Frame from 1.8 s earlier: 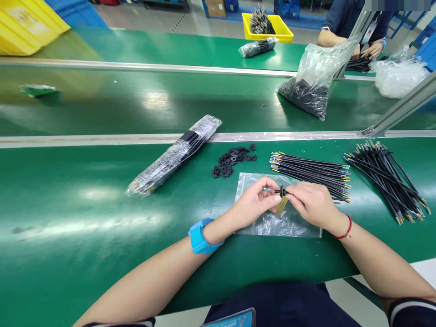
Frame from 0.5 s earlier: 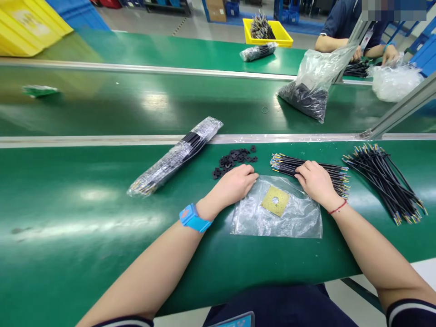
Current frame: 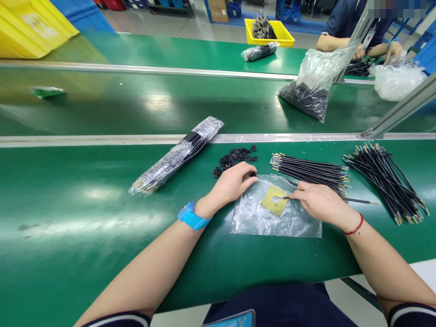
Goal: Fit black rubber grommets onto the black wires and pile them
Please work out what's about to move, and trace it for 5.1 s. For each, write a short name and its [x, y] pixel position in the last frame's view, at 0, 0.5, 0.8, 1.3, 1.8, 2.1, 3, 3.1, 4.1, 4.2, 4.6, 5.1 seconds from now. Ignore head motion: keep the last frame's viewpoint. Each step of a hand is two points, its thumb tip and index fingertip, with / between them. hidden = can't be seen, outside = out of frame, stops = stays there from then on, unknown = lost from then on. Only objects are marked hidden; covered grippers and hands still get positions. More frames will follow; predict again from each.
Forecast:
bundle of black wires: [310, 173] [310, 173] [310, 173] [310, 173] [310, 173] [310, 173] [310, 173] [310, 173] [310, 168] [309, 165] [314, 158] [313, 177]
black wire with colored tips: [327, 198] [312, 192] [314, 194] [309, 196] [307, 207] [305, 197] hidden hidden hidden hidden hidden hidden
black rubber grommet: [253, 174] [272, 186] [272, 184] [275, 188] [281, 199] [283, 190] hidden hidden hidden hidden hidden hidden
left hand: [257, 179]/[258, 175] [274, 186]/[277, 181] [274, 186]/[276, 181] [275, 191]/[276, 189] [277, 200]/[286, 201] [281, 197]/[280, 189] [240, 163]/[241, 161] [241, 163]/[243, 162] [260, 186]/[266, 183] [259, 186]/[265, 183] [256, 187]/[260, 186] [256, 186]/[260, 186]
right hand: [302, 197]/[292, 199] [297, 191]/[288, 189] [296, 191]/[288, 189] [290, 193]/[286, 194] [283, 199]/[284, 211] [286, 196]/[285, 199] [318, 171]/[314, 171] [297, 182]/[296, 182] [312, 175]/[311, 163] [312, 170]/[311, 159] [314, 163]/[316, 154] [315, 183]/[314, 176]

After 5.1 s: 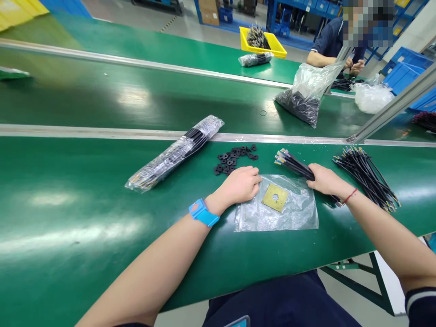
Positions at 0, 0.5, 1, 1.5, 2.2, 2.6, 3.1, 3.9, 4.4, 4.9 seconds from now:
bundle of black wires: [309, 174] [304, 174] [304, 165] [307, 170] stops
black wire with colored tips: hidden hidden hidden hidden [314, 195] [315, 187] [310, 189] [310, 199] [314, 189] [322, 188]
black rubber grommet: hidden hidden hidden hidden [266, 171] [278, 172] [284, 177] [290, 194] [293, 186] [301, 180]
left hand: [257, 184]/[259, 184] [256, 184]/[259, 184] [254, 182]/[256, 183] [250, 177]/[253, 176] [269, 175]/[269, 169] [282, 177]/[280, 170] [287, 179]/[283, 176] [291, 198]/[286, 196] [297, 189]/[288, 185] [287, 186]/[288, 174]
right hand: [309, 181]/[309, 175] [307, 179]/[304, 174] [305, 170]/[305, 164] [301, 177]/[303, 166] [296, 194]/[288, 192] [299, 181]/[292, 181] [296, 186]/[289, 184] [293, 198]/[292, 208] [298, 191]/[295, 195] [309, 180]/[308, 188]

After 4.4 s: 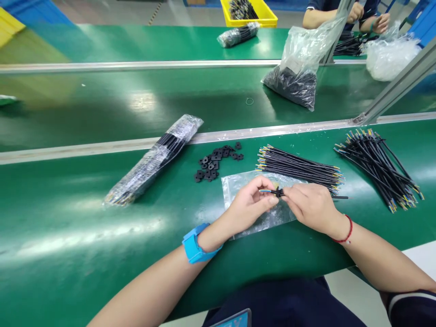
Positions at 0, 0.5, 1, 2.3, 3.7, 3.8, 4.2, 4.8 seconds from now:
black wire with colored tips: [304, 194] [315, 192] [373, 170] hidden hidden hidden hidden hidden
black rubber grommet: [279, 193] [289, 183] hidden hidden hidden hidden hidden hidden
black wire with colored tips: hidden hidden hidden [304, 192] [306, 191] [303, 196] [300, 201] [303, 197]
black rubber grommet: hidden hidden hidden [242, 181] [265, 182] [268, 187] [273, 196] [279, 193]
left hand: [280, 199]/[272, 192] [271, 193]/[272, 177] [243, 157]/[244, 156] [239, 183]/[247, 182] [268, 188]/[264, 183] [271, 191]/[265, 185] [275, 201]/[270, 195] [277, 200]/[273, 193]
right hand: [285, 198]/[284, 200] [298, 184]/[299, 191] [354, 153]/[355, 152] [291, 193]/[280, 188] [286, 189]/[278, 186] [284, 193]/[276, 188] [283, 200]/[284, 209] [284, 199]/[285, 202]

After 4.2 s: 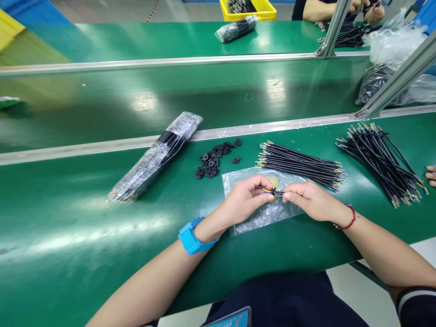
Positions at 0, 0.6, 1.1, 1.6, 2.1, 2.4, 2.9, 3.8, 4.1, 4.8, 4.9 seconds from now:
black wire with colored tips: [301, 196] [303, 192] [343, 166] [366, 166] [363, 178] stops
black rubber grommet: [273, 192] [280, 189] [326, 147] hidden hidden hidden hidden hidden hidden hidden hidden
black wire with colored tips: hidden hidden hidden hidden hidden [303, 172] [311, 187] [302, 189] [303, 187] [301, 198] [302, 194]
black rubber grommet: hidden hidden hidden hidden [250, 167] [250, 167] [251, 167] [265, 181] [267, 180] [277, 191] [278, 189]
left hand: [275, 197]/[270, 191] [278, 195]/[273, 188] [253, 170]/[255, 162] [238, 159]/[241, 157] [252, 168]/[252, 164] [252, 169]/[251, 164] [251, 168]/[251, 165] [267, 180]/[266, 174] [270, 182]/[266, 180] [273, 193]/[277, 193] [274, 192]/[275, 186]
right hand: [284, 196]/[284, 205] [284, 194]/[286, 198] [329, 156]/[325, 156] [347, 144]/[342, 144] [293, 168]/[292, 168] [295, 170]/[285, 167] [296, 186]/[282, 184] [287, 186]/[277, 183] [284, 186]/[279, 183] [280, 194]/[282, 203] [282, 192]/[283, 199]

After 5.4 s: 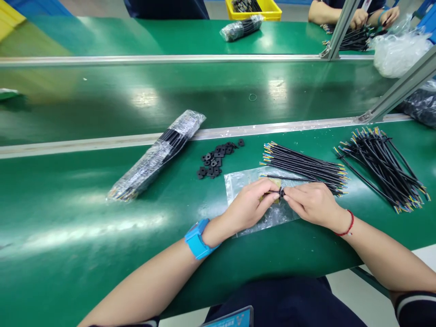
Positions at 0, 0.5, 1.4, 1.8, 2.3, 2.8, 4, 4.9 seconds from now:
black wire with colored tips: [307, 197] [385, 161] hidden hidden hidden hidden hidden hidden
black wire with colored tips: [300, 180] [300, 180] [313, 192] [317, 195] [314, 191] [313, 194] [308, 200] hidden
black rubber grommet: hidden hidden [244, 166] [263, 170] [269, 177] [275, 185] [284, 194] hidden
left hand: [278, 195]/[279, 199] [233, 147]/[234, 142] [245, 169]/[249, 167] [263, 173]/[262, 168] [271, 180]/[268, 175] [277, 188]/[274, 185] [279, 198]/[284, 191] [231, 156]/[238, 155]
right hand: [285, 197]/[285, 198] [369, 145]/[368, 144] [298, 188]/[280, 179] [288, 190]/[283, 190] [293, 185]/[286, 184] [289, 191]/[284, 191] [289, 195]/[294, 207] [293, 172]/[291, 170]

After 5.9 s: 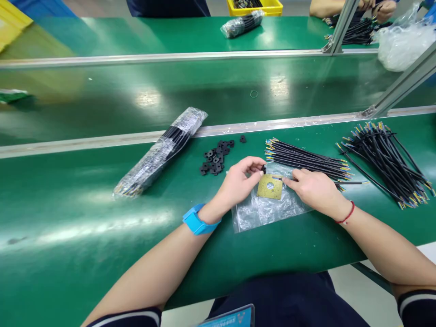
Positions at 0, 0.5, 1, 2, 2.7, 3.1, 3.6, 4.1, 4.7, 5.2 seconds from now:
black wire with colored tips: [320, 182] [309, 181] [311, 186] [311, 189] [312, 196] [312, 186] [383, 152] hidden hidden hidden
black rubber grommet: [263, 169] [267, 171] [269, 173] [275, 179] [284, 193] [285, 182] [361, 133] hidden hidden hidden
black rubber grommet: hidden hidden hidden hidden hidden hidden hidden hidden [259, 163] [266, 169]
left hand: [262, 172]/[265, 166] [270, 173]/[270, 167] [272, 176]/[273, 168] [277, 181]/[274, 172] [279, 193]/[285, 194] [284, 189]/[279, 182] [241, 154]/[243, 148] [248, 141]/[247, 140] [262, 164]/[261, 160] [268, 172]/[266, 168]
right hand: [294, 184]/[284, 180] [294, 178]/[285, 175] [292, 183]/[284, 178] [291, 183]/[285, 181] [287, 191]/[289, 201] [291, 189]/[290, 189] [357, 142]/[355, 138] [313, 158]/[310, 152] [300, 183]/[284, 179] [294, 178]/[286, 178]

